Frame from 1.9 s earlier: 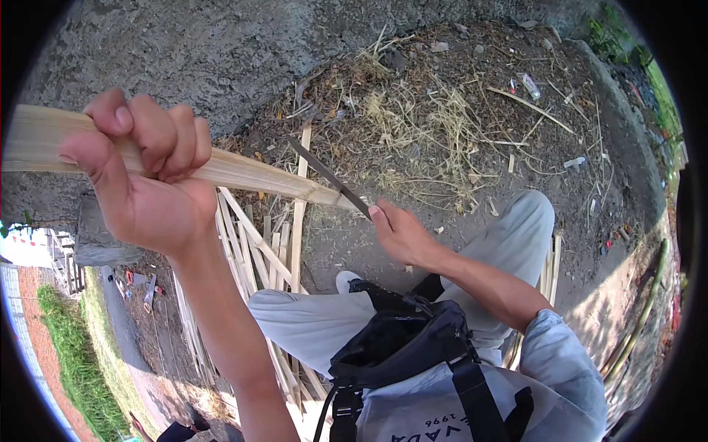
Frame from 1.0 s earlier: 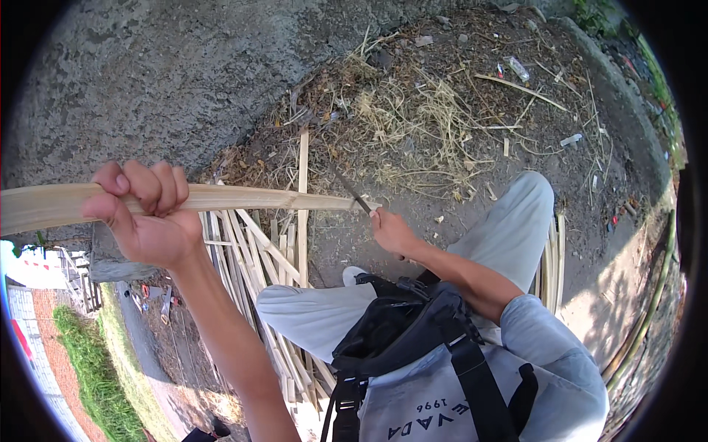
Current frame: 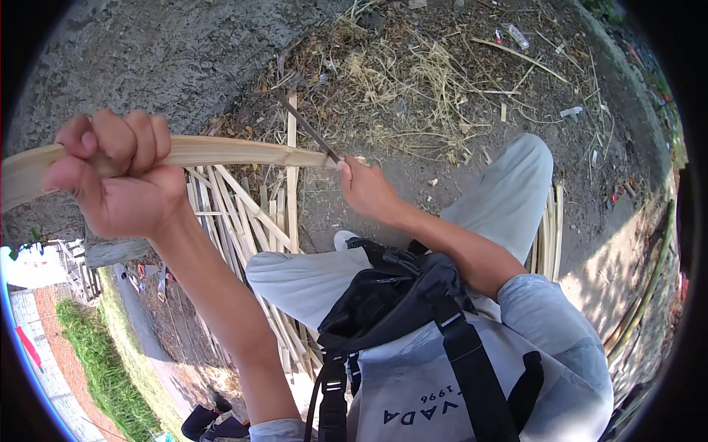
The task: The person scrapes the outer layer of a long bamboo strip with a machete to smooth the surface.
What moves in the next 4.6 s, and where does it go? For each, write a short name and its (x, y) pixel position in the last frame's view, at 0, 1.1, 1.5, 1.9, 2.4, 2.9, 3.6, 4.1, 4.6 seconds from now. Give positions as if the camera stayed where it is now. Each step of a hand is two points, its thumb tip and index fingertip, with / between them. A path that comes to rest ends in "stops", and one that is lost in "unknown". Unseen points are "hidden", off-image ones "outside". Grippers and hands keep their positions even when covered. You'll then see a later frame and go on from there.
long bamboo strip with dark outer skin: (210, 150) (229, 166) (228, 170) (227, 174) (233, 171) (215, 165) (187, 233) (181, 255) (197, 276)
machete with wooden handle: (315, 136) (344, 164) (348, 174) (347, 176) (364, 183) (385, 186) (373, 195) (436, 134) (420, 151)
left hand: (42, 182)/(91, 137) (72, 185)/(82, 202) (68, 191)/(87, 197) (68, 199)/(85, 217) (60, 201)/(73, 217) (55, 204)/(84, 185) unknown
right hand: (338, 164)/(343, 171) (359, 179)/(365, 187) (355, 183)/(361, 187) (353, 183)/(362, 188) (373, 196)/(379, 197) (393, 199)/(401, 204) (388, 197)/(397, 197) (430, 137)/(437, 142) (433, 157)/(441, 154)

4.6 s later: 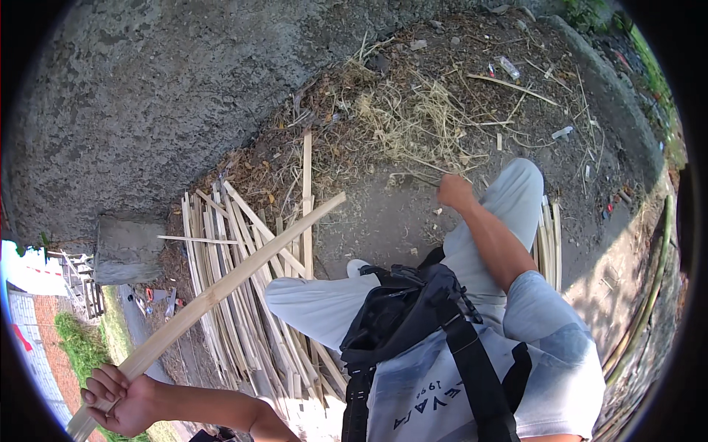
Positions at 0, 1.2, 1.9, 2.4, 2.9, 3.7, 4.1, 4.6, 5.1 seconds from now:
long bamboo strip with dark outer skin: (227, 284) (266, 164) (253, 136) (273, 136) (269, 154) (237, 141) (242, 137) (246, 137) (263, 143)
machete with wooden handle: (427, 182) (415, 155) (417, 143) (414, 148) (410, 151) (408, 164) (406, 166) (405, 164) (344, 167)
left hand: (89, 405)/(95, 396) (128, 154)/(169, 145) (144, 102)/(166, 85) (109, 118)/(151, 128) (91, 112)/(132, 119) (162, 83)/(153, 82) (177, 82)/(158, 77) (157, 71)/(157, 78) (126, 92)/(152, 90)
right hand: (439, 188)/(446, 185) (420, 168)/(431, 172) (422, 161)/(432, 171) (417, 163)/(428, 173) (412, 166)/(424, 173) (405, 172)/(419, 177) (403, 174)/(417, 178) (405, 174)/(417, 179) (375, 184)/(377, 199)

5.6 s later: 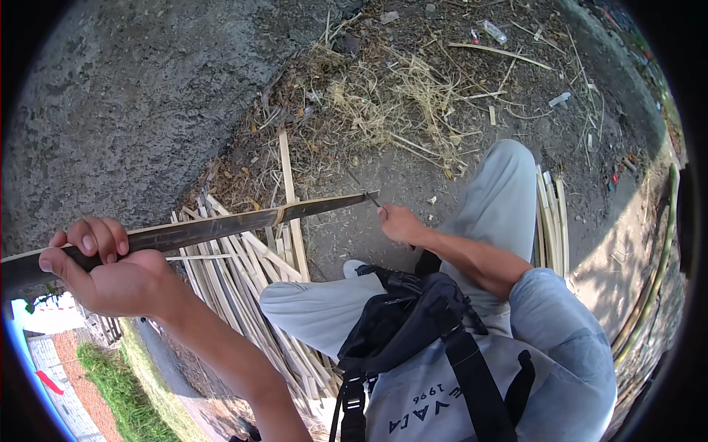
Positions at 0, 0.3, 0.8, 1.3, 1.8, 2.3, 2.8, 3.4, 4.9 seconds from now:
long bamboo strip with dark outer skin: (210, 229) (210, 239) (198, 257) (198, 263) (198, 254) (184, 257) (181, 252) (181, 274) (242, 288)
machete with wooden handle: (370, 196) (322, 179) (360, 194) (377, 197) (371, 193) (375, 197) (378, 195) (394, 203) (380, 204)
left hand: (39, 248)/(62, 225) (35, 280)/(58, 244) (50, 296)/(67, 261) (59, 304)/(77, 269) (64, 285)/(81, 261) (63, 280)/(80, 256) (55, 272)/(77, 250) (71, 300)/(86, 279) (117, 342)/(136, 347)
right hand: (372, 200)/(377, 207) (355, 200)/(362, 222) (373, 203)/(381, 221) (385, 208)/(396, 228) (383, 203)/(393, 218) (387, 204)/(395, 220) (393, 209)/(401, 216) (405, 211)/(417, 221) (402, 212)/(412, 220)

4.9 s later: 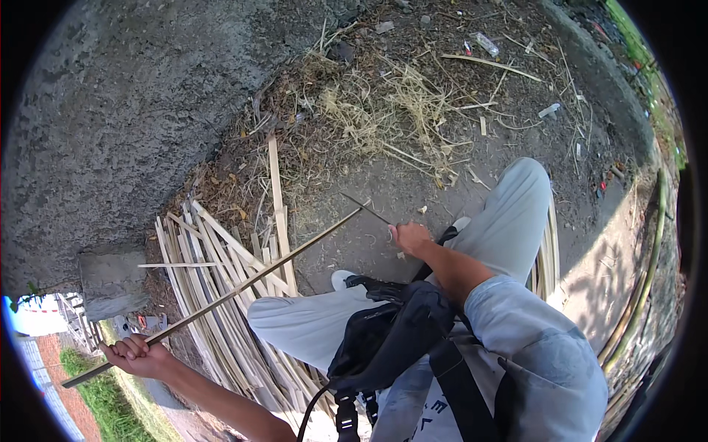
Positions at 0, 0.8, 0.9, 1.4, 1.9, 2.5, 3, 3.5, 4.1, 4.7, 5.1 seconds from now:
long bamboo strip with dark outer skin: (232, 294) (154, 281) (146, 269) (194, 253) (222, 278) (216, 271) (205, 258) (226, 239) (242, 208) (223, 166) (229, 150)
machete with wooden handle: (373, 213) (308, 200) (263, 208) (321, 182) (305, 159) (301, 162) (300, 166) (334, 171) (355, 177) (372, 198) (375, 195)
left hand: (101, 344)/(121, 351) (56, 264)/(79, 276) (46, 234)/(69, 245) (41, 108)/(65, 125) unknown
right hand: (395, 221)/(405, 230) (344, 209)/(356, 229) (316, 216)/(333, 233) (336, 188)/(351, 210) (329, 188)/(350, 212) (325, 192)/(345, 212) (328, 192)/(348, 215) (361, 196)/(376, 217) (370, 195)/(383, 205) (382, 212)/(390, 217) (389, 211)/(396, 222)

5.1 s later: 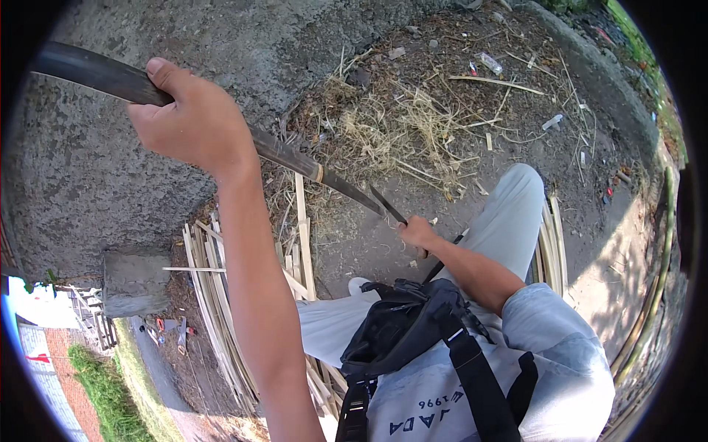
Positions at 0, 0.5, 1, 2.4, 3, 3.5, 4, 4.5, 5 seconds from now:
long bamboo strip with dark outer skin: (271, 148) (220, 140) (263, 152) (228, 182) (237, 197) (248, 193) (234, 208) (235, 205) (239, 189)
machete with wooden handle: (389, 207) (363, 162) (327, 168) (307, 164) (356, 201) (382, 211) (391, 203) (387, 205) (350, 197)
left hand: (165, 48)/(179, 67) (148, 81)/(161, 92) (173, 57)/(192, 79) (103, 156)/(152, 135) (99, 230)/(139, 206) (104, 216)/(140, 198) (105, 229)/(138, 216) (102, 223)/(137, 208) (108, 200)/(148, 187)
right hand: (401, 221)/(408, 232) (391, 188)/(396, 204) (353, 187)/(367, 207) (342, 203)/(354, 218) (369, 218)/(382, 228) (391, 227)/(398, 234) (401, 224)/(410, 229) (408, 227)/(410, 225) (370, 228)/(382, 233)

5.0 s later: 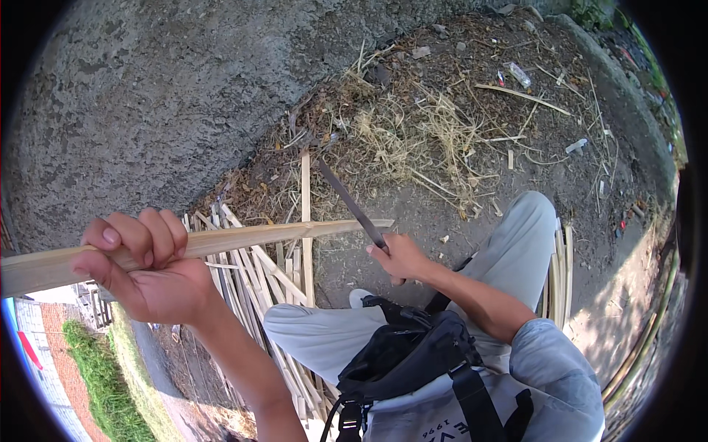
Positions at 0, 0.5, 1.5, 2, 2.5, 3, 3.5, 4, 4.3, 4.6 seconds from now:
long bamboo strip with dark outer skin: (227, 239) (220, 236) (225, 237) (210, 231) (188, 238) (185, 244) (173, 278) (209, 265) (224, 251) (223, 265)
machete with wooden handle: (357, 211) (381, 207) (391, 220) (369, 193) (426, 177) (475, 148) (483, 155) (491, 157) (491, 155) (425, 212)
left hand: (73, 264)/(114, 242) (71, 252)/(112, 225) (77, 253)/(110, 234) (81, 202)/(132, 179) (83, 225)/(120, 212) (88, 224)/(123, 213) (81, 260)/(112, 243) (28, 270)/(40, 261) (25, 253)/(40, 241) (30, 307)/(39, 292)
right hand: (377, 247)/(389, 251) (392, 233)/(403, 241) (402, 238)/(410, 235) (385, 225)/(394, 226) (439, 186)/(436, 199) (493, 157)/(482, 163) (498, 161)/(490, 172) (500, 160)/(494, 170) (500, 160)/(492, 169) (447, 220)/(446, 218)

